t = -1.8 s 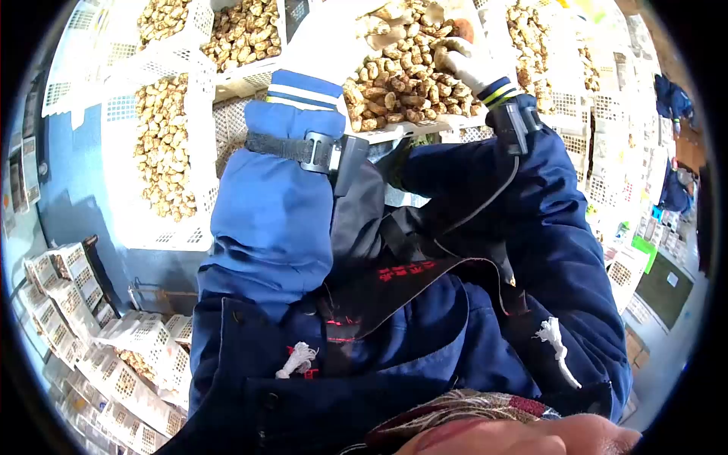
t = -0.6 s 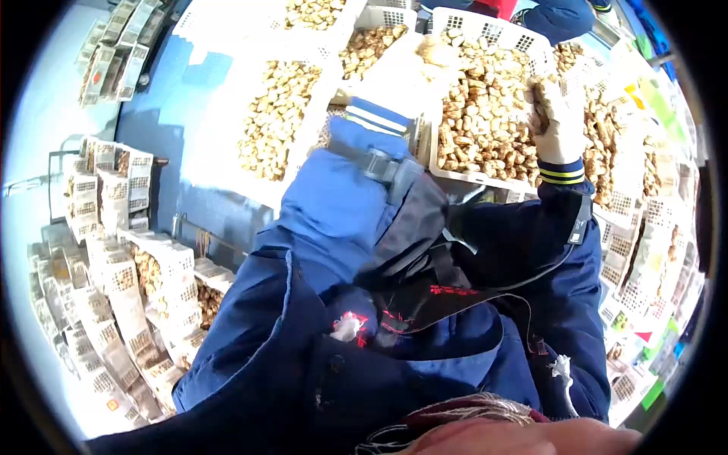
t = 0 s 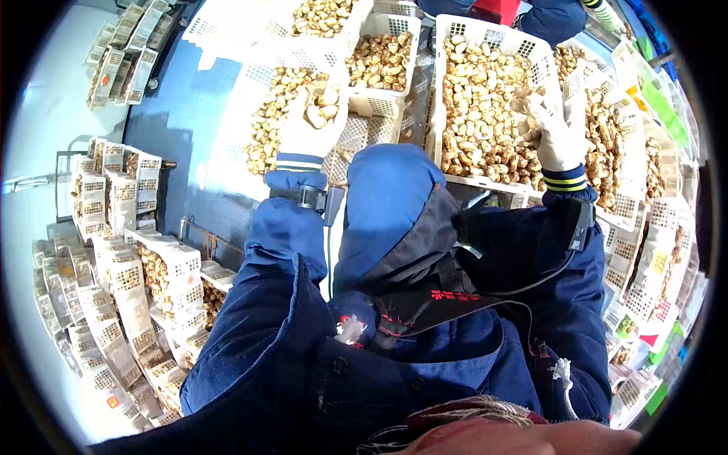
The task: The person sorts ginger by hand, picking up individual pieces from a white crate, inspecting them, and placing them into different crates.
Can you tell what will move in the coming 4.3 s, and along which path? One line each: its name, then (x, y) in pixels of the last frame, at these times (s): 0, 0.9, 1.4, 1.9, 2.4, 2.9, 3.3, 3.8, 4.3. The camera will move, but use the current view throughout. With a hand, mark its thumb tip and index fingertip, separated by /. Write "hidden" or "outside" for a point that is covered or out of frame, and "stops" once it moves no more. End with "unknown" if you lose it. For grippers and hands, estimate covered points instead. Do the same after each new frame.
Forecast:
handful of ginger pieces: (323, 107) (492, 105) (476, 73) (453, 71) (454, 73) (473, 81) (474, 85) hidden hidden
left hand: (330, 95)/(330, 92) (500, 130)/(501, 113) (500, 83)/(486, 65) (455, 86)/(451, 57) (470, 86)/(459, 62) (489, 95)/(473, 70) (477, 91)/(485, 80) (268, 77)/(284, 65) (378, 116)/(388, 99)
right hand: (536, 97)/(530, 89) (514, 111)/(524, 79) (488, 121)/(492, 110) (503, 115)/(505, 109) (519, 109)/(504, 109) (514, 92)/(508, 85) (492, 102)/(497, 81) (528, 137)/(502, 113) (495, 163)/(509, 125)

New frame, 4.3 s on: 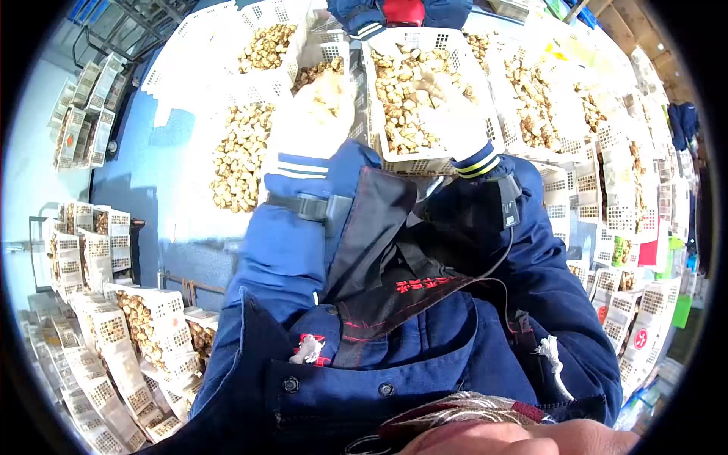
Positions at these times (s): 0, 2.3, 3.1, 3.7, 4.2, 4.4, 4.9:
left hand: (323, 95)/(328, 80) (436, 94)/(439, 76) (234, 128)/(235, 124) (349, 57)/(357, 53) (343, 54)/(349, 46) (344, 65)/(353, 55) (413, 84)/(421, 72)
right hand: (423, 107)/(427, 78) (435, 96)/(439, 81) (438, 126)/(433, 116) (416, 131)/(413, 122) (404, 119)/(409, 113) (389, 133)/(397, 127) (444, 72)/(447, 84)

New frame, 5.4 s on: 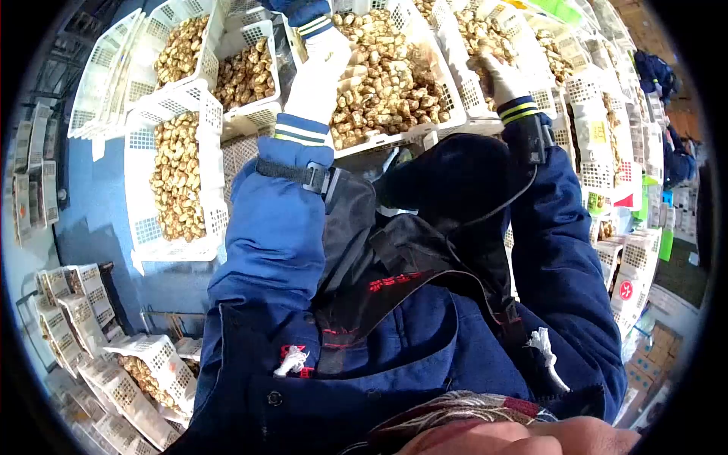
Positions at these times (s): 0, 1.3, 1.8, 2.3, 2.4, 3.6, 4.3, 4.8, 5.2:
handful of ginger pieces: hidden (285, 52) (289, 53) hidden hidden (281, 36) (168, 189) hidden hidden
left hand: (339, 52)/(350, 49) (262, 42)/(272, 37) (266, 46)/(277, 38) (357, 113)/(357, 109) (360, 115)/(354, 111) (272, 32)/(293, 15) (173, 190)/(168, 179) (191, 114)/(195, 110) (268, 84)/(252, 91)
right hand: (476, 55)/(472, 68) (335, 103)/(341, 90) (360, 76)/(360, 67) (331, 79)/(325, 67) (329, 83)/(321, 68) (374, 55)/(370, 25) (392, 81)/(383, 62) (385, 85)/(377, 69) (387, 88)/(378, 72)

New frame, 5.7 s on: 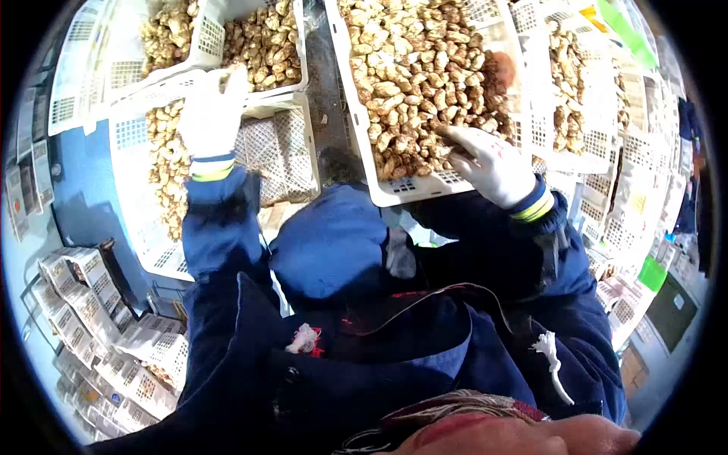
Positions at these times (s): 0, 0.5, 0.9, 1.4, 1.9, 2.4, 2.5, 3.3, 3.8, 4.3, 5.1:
handful of ginger pieces: hidden hidden (381, 31) (357, 29) (357, 34) (362, 33) (338, 39) (306, 43) (309, 44) (349, 47) (158, 88)
left hand: (243, 80)/(225, 75) (265, 92)/outside (374, 26)/outside (326, 21)/outside (326, 20)/outside (329, 22)/(346, 15) (305, 13)/(322, 8) (272, 17)/(289, 14) (272, 18)/(291, 9) (331, 31)/(340, 30) (127, 74)/(140, 36)
right hand: (455, 158)/(445, 128) (464, 151)/(456, 130) (469, 76)/(480, 59) (444, 67)/(440, 49) (419, 48)/(423, 38) (408, 42)/(406, 19) (393, 52)/(389, 26) (389, 101)/(396, 87) (384, 53)/(382, 34) (419, 55)/(393, 41) (273, 88)/(267, 75)

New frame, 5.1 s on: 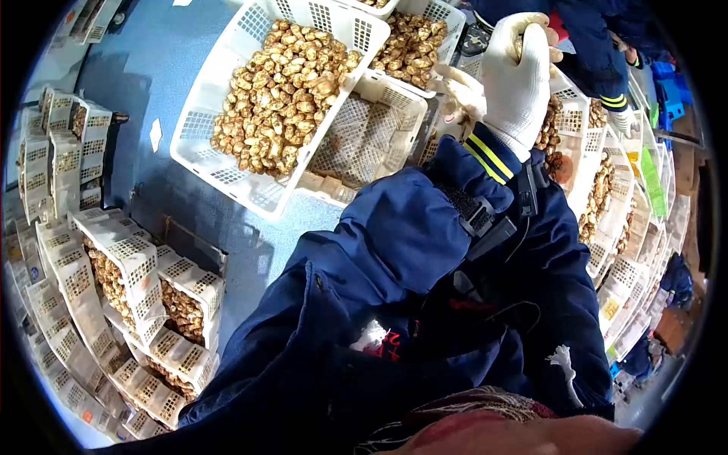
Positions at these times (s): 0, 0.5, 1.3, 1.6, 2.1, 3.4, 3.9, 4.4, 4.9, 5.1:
handful of ginger pieces: (521, 45) (327, 26) outside (441, 64) (298, 102) hidden hidden hidden hidden hidden
handful of ginger pieces: hidden hidden hidden hidden hidden hidden hidden (532, 119) (535, 140) (539, 141)
left hand: (533, 27)/(542, 21) (362, 49)/(355, 30) outside (403, 27)/(462, 28) (285, 63)/(293, 59) (312, 98)/(313, 86) (517, 128)/(531, 114) (525, 106)/(534, 99) (539, 125)/(549, 124) (550, 132)/(561, 129)
right hand: (454, 85)/(446, 73) (537, 181)/(531, 167) (535, 195)/(528, 180) (538, 225)/(537, 193) (540, 236)/(541, 208) (555, 219)/(563, 201) (508, 182)/(510, 173) (514, 175)/(520, 165) (551, 166)/(555, 152) (521, 193)/(527, 176)

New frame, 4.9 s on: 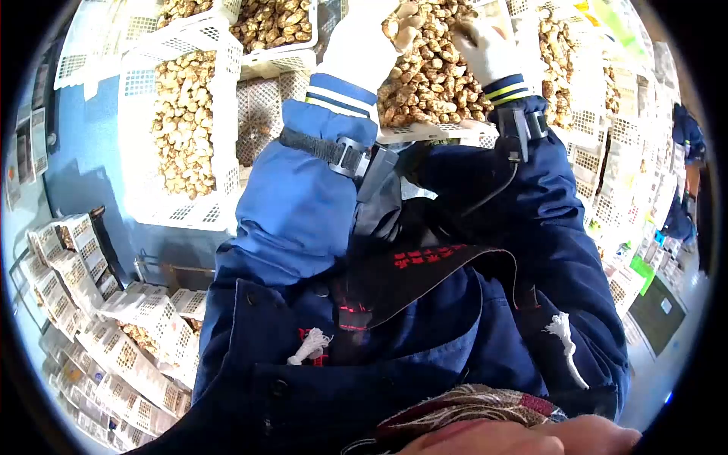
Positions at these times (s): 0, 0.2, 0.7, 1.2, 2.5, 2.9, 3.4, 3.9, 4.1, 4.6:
handful of ginger pieces: (395, 26) (388, 24) (382, 20) (385, 19) (379, 15) (377, 6) (375, 7) (379, 8) (386, 8) (316, 2)
left hand: (387, 8)/(403, 0) (393, 7)/outside outside outside outside outside outside outside outside outside
right hand: (451, 42)/(451, 25) (450, 86)/(449, 66) (443, 84)/(445, 70) (463, 75)/(465, 57) (486, 26)/(472, 16) (461, 28)/(451, 9) (423, 52)/(436, 46) (457, 44)/(448, 51) (445, 28)/(428, 29) (339, 41)/(334, 36)

